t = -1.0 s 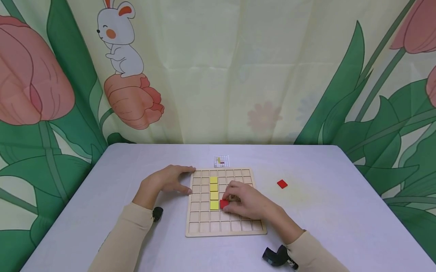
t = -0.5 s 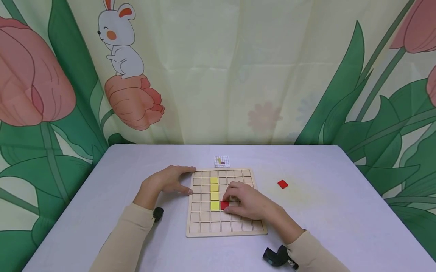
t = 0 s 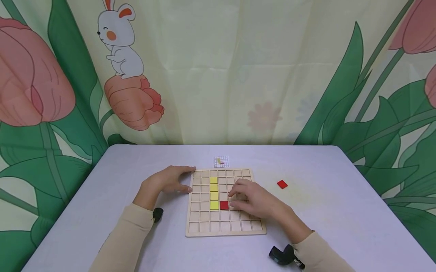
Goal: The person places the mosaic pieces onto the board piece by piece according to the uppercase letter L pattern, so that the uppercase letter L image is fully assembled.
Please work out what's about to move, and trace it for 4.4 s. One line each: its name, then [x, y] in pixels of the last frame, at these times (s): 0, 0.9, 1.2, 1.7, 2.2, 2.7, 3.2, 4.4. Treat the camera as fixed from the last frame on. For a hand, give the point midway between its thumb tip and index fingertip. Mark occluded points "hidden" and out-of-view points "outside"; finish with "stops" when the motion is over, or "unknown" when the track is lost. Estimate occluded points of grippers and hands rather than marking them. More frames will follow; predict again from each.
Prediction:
red square tile: [282, 184] [282, 184] [282, 184] [282, 184] [282, 184] [282, 184] [284, 185] [266, 182]
right hand: [232, 204] [257, 190] [264, 190] [275, 187] [280, 188] [281, 186] [284, 189] [267, 186]

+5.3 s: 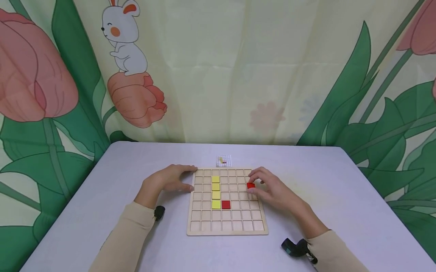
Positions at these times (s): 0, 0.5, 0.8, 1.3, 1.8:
red square tile: [251, 185] [242, 191] [238, 196] [235, 202] [235, 202]
right hand: [251, 190] [242, 196] [238, 201] [235, 206] [234, 207]

